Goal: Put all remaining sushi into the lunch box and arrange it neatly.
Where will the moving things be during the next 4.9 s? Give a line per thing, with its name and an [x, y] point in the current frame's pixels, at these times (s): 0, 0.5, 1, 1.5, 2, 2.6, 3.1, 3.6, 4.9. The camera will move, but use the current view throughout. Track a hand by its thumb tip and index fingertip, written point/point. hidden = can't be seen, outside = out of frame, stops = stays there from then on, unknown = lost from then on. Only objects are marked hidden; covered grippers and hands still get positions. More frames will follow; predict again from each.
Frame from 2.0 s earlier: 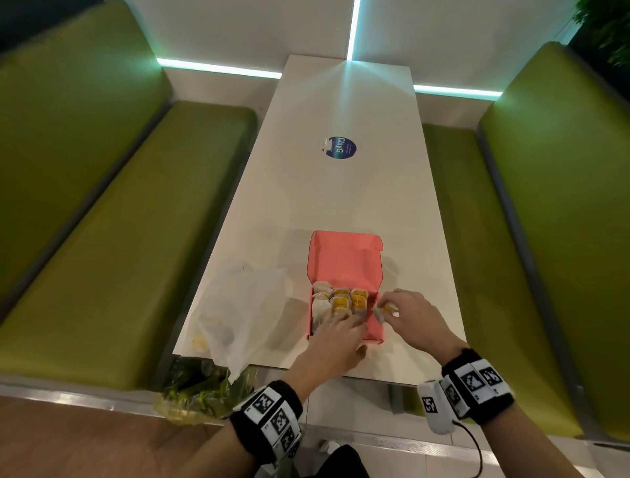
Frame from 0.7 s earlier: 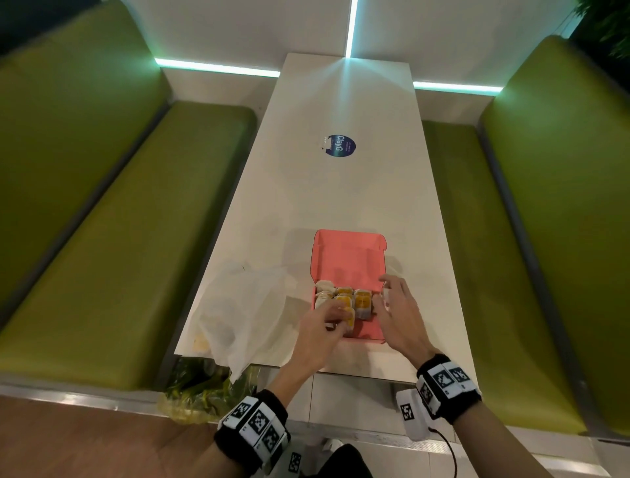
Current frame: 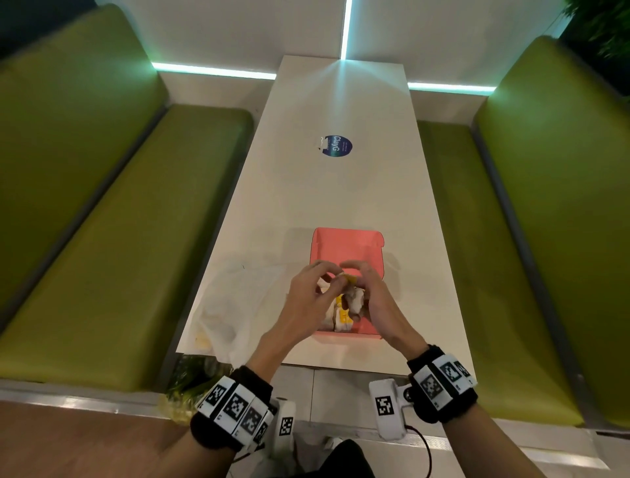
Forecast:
white sushi packet with yellow label: [348, 285] [337, 275] [333, 274] [325, 269] [320, 265] [342, 292] [363, 301] stops
left hand: [343, 278]/[346, 279] [334, 265]/[334, 266] [330, 279]/[334, 281] [317, 273]/[323, 270] [325, 275]/[323, 267] [345, 303]/[334, 288] [348, 338]/[347, 318] [348, 346]/[349, 327] [352, 346]/[351, 326]
right hand: [361, 261]/[337, 270] [346, 277]/[341, 274] [344, 281]/[338, 283] [340, 293]/[332, 290] [323, 324]/[314, 299] [342, 287]/[342, 288] [369, 298]/[367, 299] [365, 300]/[362, 300] [355, 308]/[354, 308]

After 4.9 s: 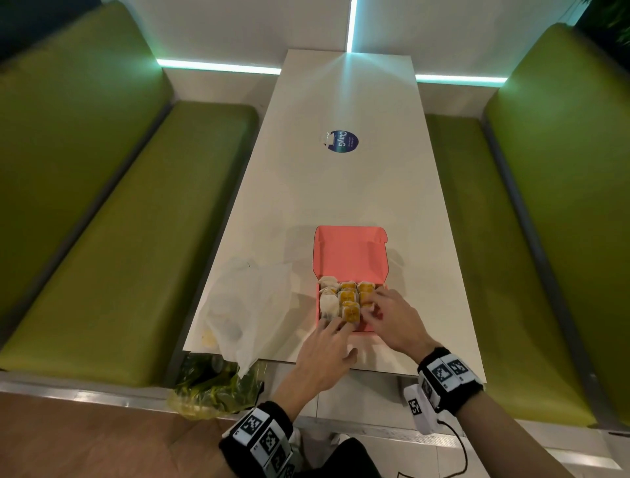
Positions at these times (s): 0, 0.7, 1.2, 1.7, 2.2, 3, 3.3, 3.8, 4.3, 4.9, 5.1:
white sushi packet with yellow label: hidden [358, 291] [337, 285] [336, 289] [322, 287] [321, 292] [315, 286] [320, 289] [317, 280] stops
left hand: [358, 346]/[358, 325] [352, 287]/[357, 286] [334, 276]/[338, 267] [329, 293]/[331, 296] [313, 288]/[318, 287] [312, 290]/[318, 288] [307, 287]/[312, 285] [311, 289]/[316, 287] [308, 280]/[313, 277] [315, 280]/[318, 277] [318, 281]/[316, 272]
right hand: [361, 307]/[360, 307] [364, 276]/[347, 274] [354, 291]/[359, 274] [353, 288]/[348, 289] [358, 309]/[356, 304] [341, 309]/[342, 310] [344, 321]/[348, 321] [335, 291]/[333, 289] [332, 304]/[333, 305] [326, 308]/[325, 304] [327, 318]/[317, 294]

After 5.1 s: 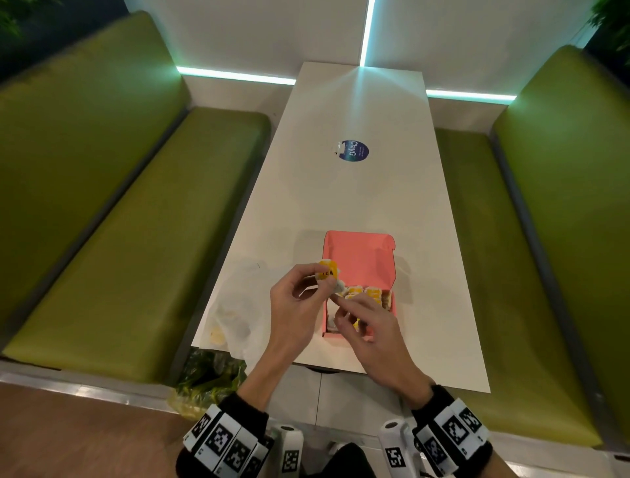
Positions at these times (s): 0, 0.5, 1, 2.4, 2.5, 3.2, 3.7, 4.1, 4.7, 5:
translucent white plastic bag: [244, 306] [244, 306] [244, 306] [244, 306] [244, 306] [239, 311] [231, 294] [244, 309] [249, 320] [249, 321]
white sushi packet with yellow label: [330, 275] [348, 297] [373, 303] stops
left hand: [329, 281]/[328, 273] [351, 301]/[338, 290] [378, 308]/[362, 293] [377, 360]/[369, 326] [379, 357]/[372, 325] [225, 302]/[226, 303] [246, 304]/[246, 308] [219, 314]/[217, 311] [206, 322]/[213, 313] [206, 327]/[213, 318]
right hand: [337, 317]/[328, 294] [353, 293]/[349, 279] [377, 294]/[367, 293] [379, 324]/[374, 314] [379, 322]/[373, 313] [272, 316]/[268, 317] [244, 324]/[246, 319] [252, 331]/[249, 309] [261, 345]/[266, 321] [258, 344]/[263, 315]

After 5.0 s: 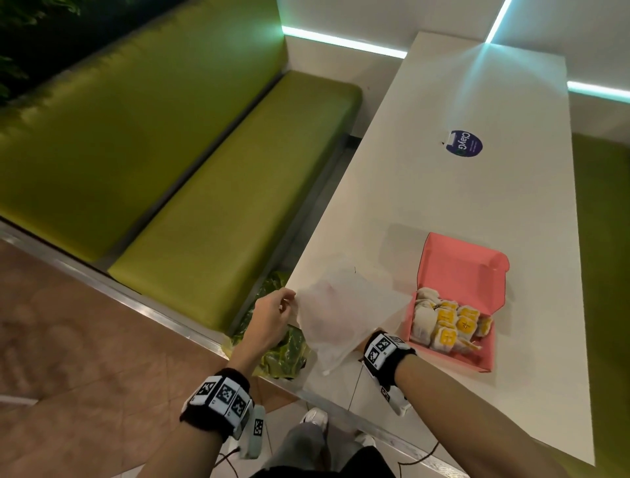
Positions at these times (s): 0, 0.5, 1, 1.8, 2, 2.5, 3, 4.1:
translucent white plastic bag: [344, 313] [346, 315] [349, 312] [361, 297] [361, 293] [379, 300] [389, 312] [389, 312]
white sushi packet: hidden hidden hidden hidden hidden [431, 302] [474, 326] [489, 303]
bunch of white and yellow sushi packets: hidden hidden hidden hidden hidden [455, 317] [500, 340] [529, 333]
left hand: [289, 302]/[295, 295] [297, 317]/[293, 301] [297, 299]/[294, 293] [340, 304]/[340, 278] [341, 301]/[337, 274] [375, 301]/[376, 276] [481, 327]/[484, 312] [479, 288]/[486, 292]
right hand: [335, 332]/[342, 303] [352, 333]/[357, 318] [345, 329]/[351, 307] [355, 317]/[349, 295] [362, 321]/[364, 326] [433, 315]/[439, 297] [494, 329]/[477, 320] [506, 314]/[502, 306]

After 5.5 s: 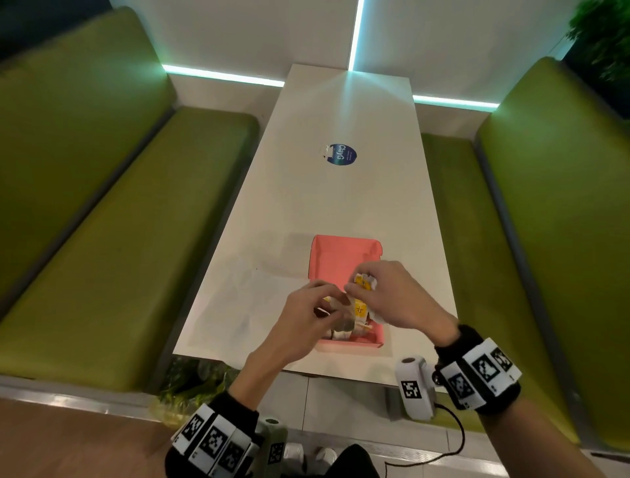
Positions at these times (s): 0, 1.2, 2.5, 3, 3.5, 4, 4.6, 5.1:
white sushi packet: [344, 313] [348, 310] [350, 312] [348, 322] [340, 307] [350, 317] [353, 324] [357, 327]
bunch of white and yellow sushi packets: [366, 287] [384, 300] [380, 327] [370, 295] [373, 328] [384, 302] [387, 301] [399, 298]
left hand: [344, 314]/[348, 305] [346, 306]/[342, 306] [348, 315]/[352, 300] [346, 324]/[351, 308] [334, 311]/[341, 292] [344, 317]/[355, 301] [351, 318]/[356, 308] [358, 318]/[354, 316]
right hand: [344, 282]/[349, 290] [361, 294]/[359, 289] [353, 325]/[354, 337] [349, 290]/[352, 299] [349, 324]/[348, 325] [359, 289]/[348, 293] [358, 302]/[358, 306] [379, 293]/[381, 294]

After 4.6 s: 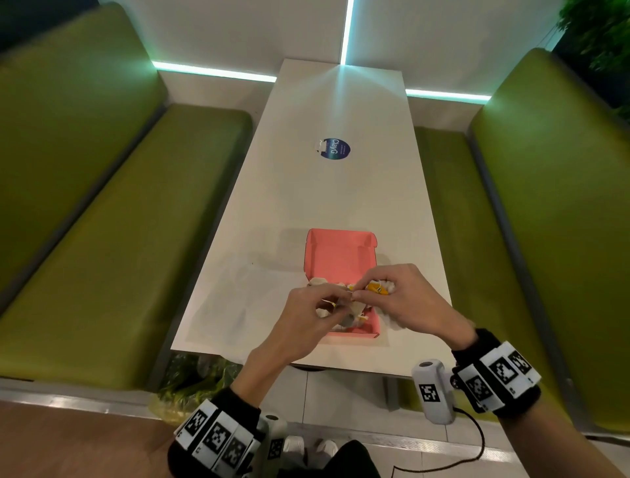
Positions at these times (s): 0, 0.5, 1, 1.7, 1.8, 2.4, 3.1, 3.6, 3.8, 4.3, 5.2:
white sushi packet: [348, 313] [354, 317] [365, 313] [359, 311] [358, 310] [357, 308] [360, 309] [361, 310] stops
white sushi packet: hidden hidden hidden hidden hidden hidden hidden [378, 299] [370, 296] [350, 282] [339, 272]
left hand: [346, 308]/[351, 299] [353, 308]/[349, 307] [352, 323]/[353, 309] [361, 353]/[364, 330] [364, 350]/[363, 332] [368, 352]/[360, 338] [369, 347]/[364, 325] [377, 298]/[375, 293] [366, 293]/[368, 288] [347, 290]/[350, 277] [333, 263]/[327, 257]
right hand: [353, 292]/[352, 295] [374, 283]/[376, 284] [368, 303]/[368, 305] [359, 299]/[359, 298] [359, 297]/[356, 294] [363, 303]/[356, 295] [362, 297]/[361, 292] [373, 271]/[373, 278] [371, 271]/[367, 281] [367, 291]/[367, 277] [352, 290]/[352, 279]

